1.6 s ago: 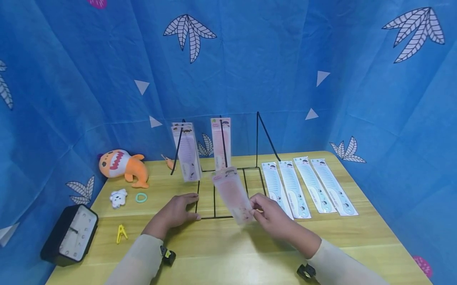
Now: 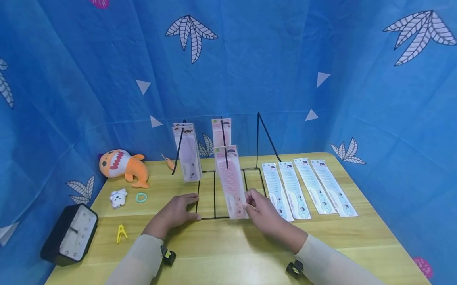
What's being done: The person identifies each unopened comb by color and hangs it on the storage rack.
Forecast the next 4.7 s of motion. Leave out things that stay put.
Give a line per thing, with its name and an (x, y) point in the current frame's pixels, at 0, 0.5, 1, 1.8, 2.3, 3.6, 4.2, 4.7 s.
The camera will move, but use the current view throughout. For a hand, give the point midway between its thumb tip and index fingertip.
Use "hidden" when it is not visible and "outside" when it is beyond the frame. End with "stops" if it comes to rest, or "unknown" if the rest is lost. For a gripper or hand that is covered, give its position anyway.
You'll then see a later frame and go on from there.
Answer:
packaged pink comb: (231, 182) (228, 164) (226, 157) (223, 151) stops
right hand: (246, 203) (240, 185) (237, 176) (233, 170) (233, 169) (301, 177) (343, 190) (344, 199)

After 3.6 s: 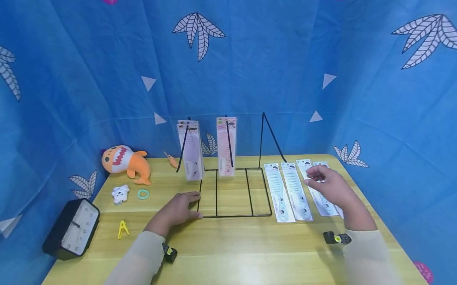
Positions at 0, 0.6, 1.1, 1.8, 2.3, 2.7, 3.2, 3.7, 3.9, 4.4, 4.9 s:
packaged light blue comb: (323, 165) (323, 165) (339, 187) (344, 189) (344, 171) (344, 155) (320, 169) (291, 190) (288, 191) (283, 185) (273, 167)
right hand: (305, 178) (347, 193) (347, 201) (351, 204) unknown

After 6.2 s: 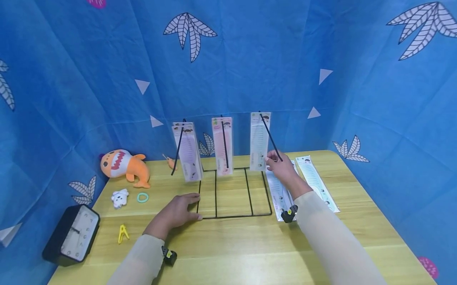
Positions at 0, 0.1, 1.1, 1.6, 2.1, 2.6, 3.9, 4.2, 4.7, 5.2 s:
packaged light blue comb: (316, 183) (316, 183) (316, 183) (316, 183) (318, 184) (322, 184) (332, 156) hidden (292, 192) (286, 194)
right hand: (267, 158) (267, 157) (269, 159) (303, 174) (326, 190) (330, 192) (317, 170) (301, 179) (290, 199) (289, 202)

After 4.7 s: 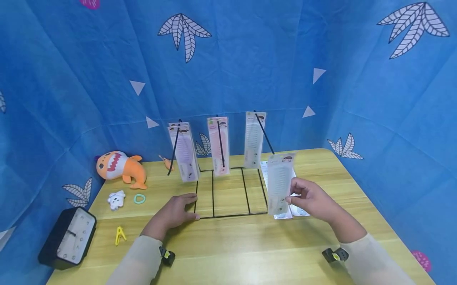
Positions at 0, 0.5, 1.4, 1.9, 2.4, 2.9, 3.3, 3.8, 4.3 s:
packaged light blue comb: (279, 184) (276, 187) (270, 176) (264, 163) (260, 155) (257, 150) (256, 145) stops
right hand: (286, 196) (285, 199) (279, 187) (274, 175) (270, 166) (265, 161) (265, 157) stops

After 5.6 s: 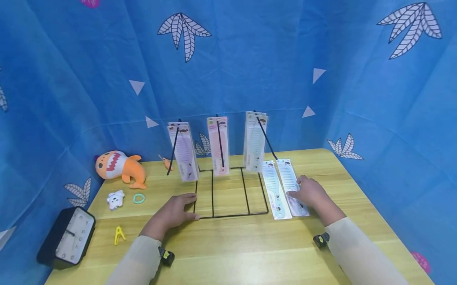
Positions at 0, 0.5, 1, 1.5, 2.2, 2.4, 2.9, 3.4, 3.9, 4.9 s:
packaged light blue comb: (291, 186) (297, 185) (303, 185) (306, 176) (302, 158) (299, 163) (280, 185) (272, 188) (271, 188) (267, 177)
right hand: (296, 187) (302, 191) (308, 190) (312, 174) (303, 169) (298, 170) (280, 189) (276, 195) (275, 195) (274, 185)

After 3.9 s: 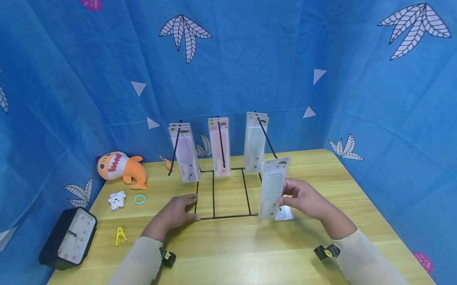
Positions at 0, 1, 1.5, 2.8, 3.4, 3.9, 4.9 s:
packaged light blue comb: (272, 188) (268, 178) (263, 163) (259, 150) (258, 150) (255, 147) (255, 147)
packaged light blue comb: (284, 213) (284, 213) (284, 213) (284, 213) (284, 213) (284, 213) (278, 189)
right hand: (276, 196) (275, 185) (272, 170) (266, 157) (266, 157) (269, 159) (281, 190)

